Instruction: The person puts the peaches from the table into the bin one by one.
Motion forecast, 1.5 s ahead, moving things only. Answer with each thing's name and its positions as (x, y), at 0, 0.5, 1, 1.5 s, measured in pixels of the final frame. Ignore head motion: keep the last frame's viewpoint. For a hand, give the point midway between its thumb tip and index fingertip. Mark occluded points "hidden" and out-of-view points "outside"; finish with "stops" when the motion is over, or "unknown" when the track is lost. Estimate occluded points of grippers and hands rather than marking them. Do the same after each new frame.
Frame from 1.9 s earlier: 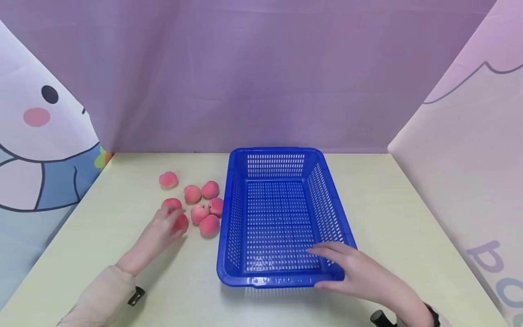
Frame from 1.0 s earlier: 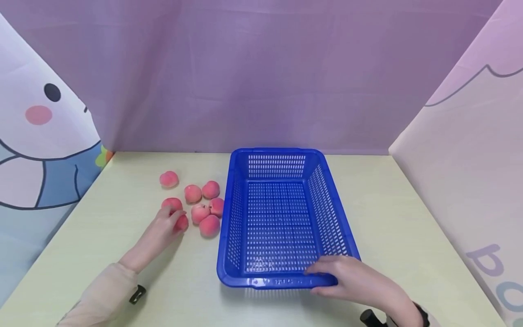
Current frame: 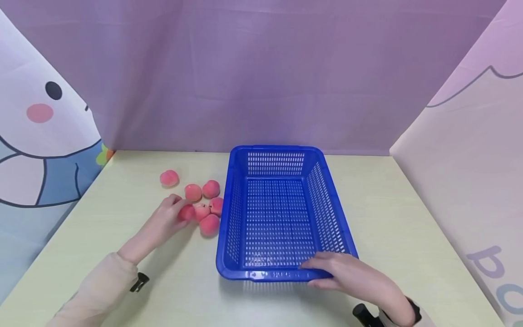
pink peach: (187, 213) (196, 196) (226, 173) (259, 162)
left hand: (188, 212) (198, 196) (229, 173) (262, 162)

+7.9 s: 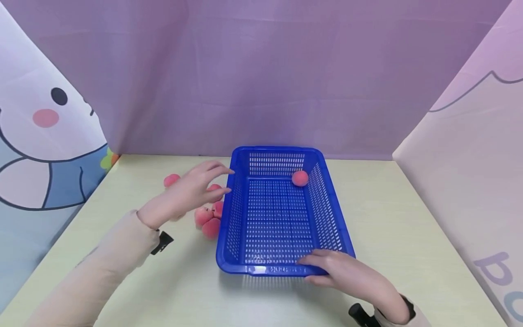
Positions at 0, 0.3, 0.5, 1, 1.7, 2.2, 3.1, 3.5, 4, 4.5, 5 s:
pink peach: hidden hidden hidden (176, 208) (176, 208) (176, 208) (177, 208) (177, 208) (178, 207) (180, 204) (190, 193)
left hand: (229, 184) (215, 189) (208, 191) (192, 200) (186, 206) (181, 207) (182, 209) (181, 210) (181, 209) (185, 207) (193, 197)

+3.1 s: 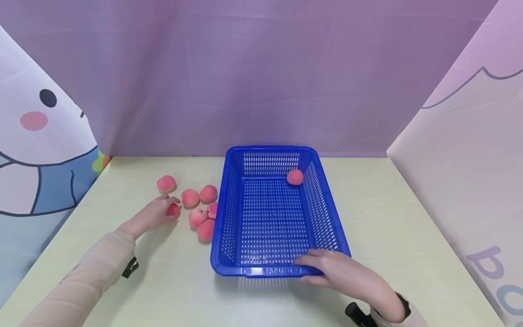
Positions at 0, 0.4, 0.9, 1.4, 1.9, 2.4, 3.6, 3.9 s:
pink peach: (171, 210) (170, 210) (172, 209) (174, 206) (183, 195) (195, 180) (242, 157) (254, 155)
left hand: (176, 211) (175, 212) (175, 211) (179, 209) (187, 199) (199, 182) (246, 159) (258, 157)

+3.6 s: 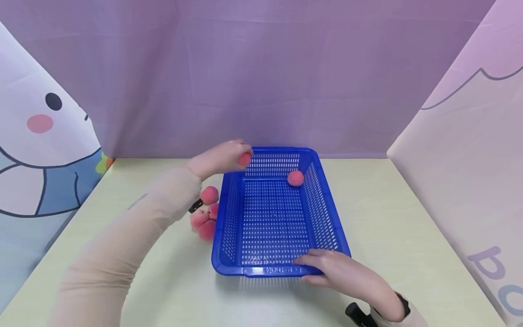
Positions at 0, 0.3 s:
pink peach: (244, 159) (255, 156)
left hand: (247, 161) (259, 159)

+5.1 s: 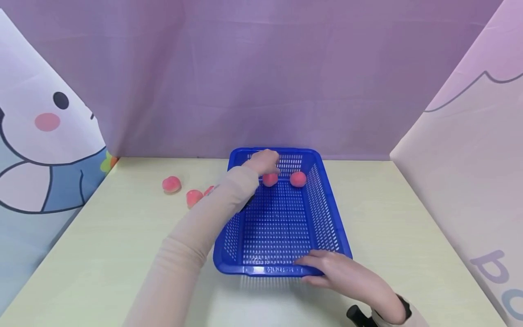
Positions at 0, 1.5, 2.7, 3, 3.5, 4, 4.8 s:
left hand: (277, 169) (251, 167) (212, 199) (209, 208) (214, 217) (216, 226) (219, 229)

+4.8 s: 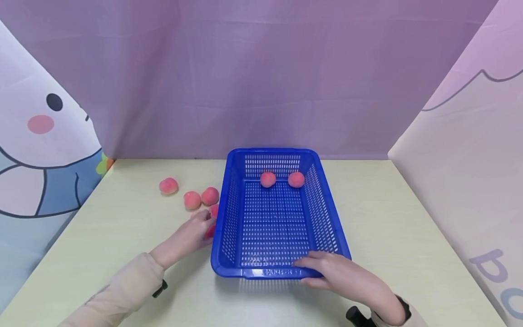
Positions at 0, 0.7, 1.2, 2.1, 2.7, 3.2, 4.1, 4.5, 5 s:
pink peach: (208, 233) (209, 233) (209, 234) (200, 220) (202, 199) (211, 188) (243, 176) (256, 175) (276, 176)
left hand: (216, 231) (220, 233) (218, 234) (205, 220) (204, 202) (215, 192) (245, 179) (257, 178) (281, 178)

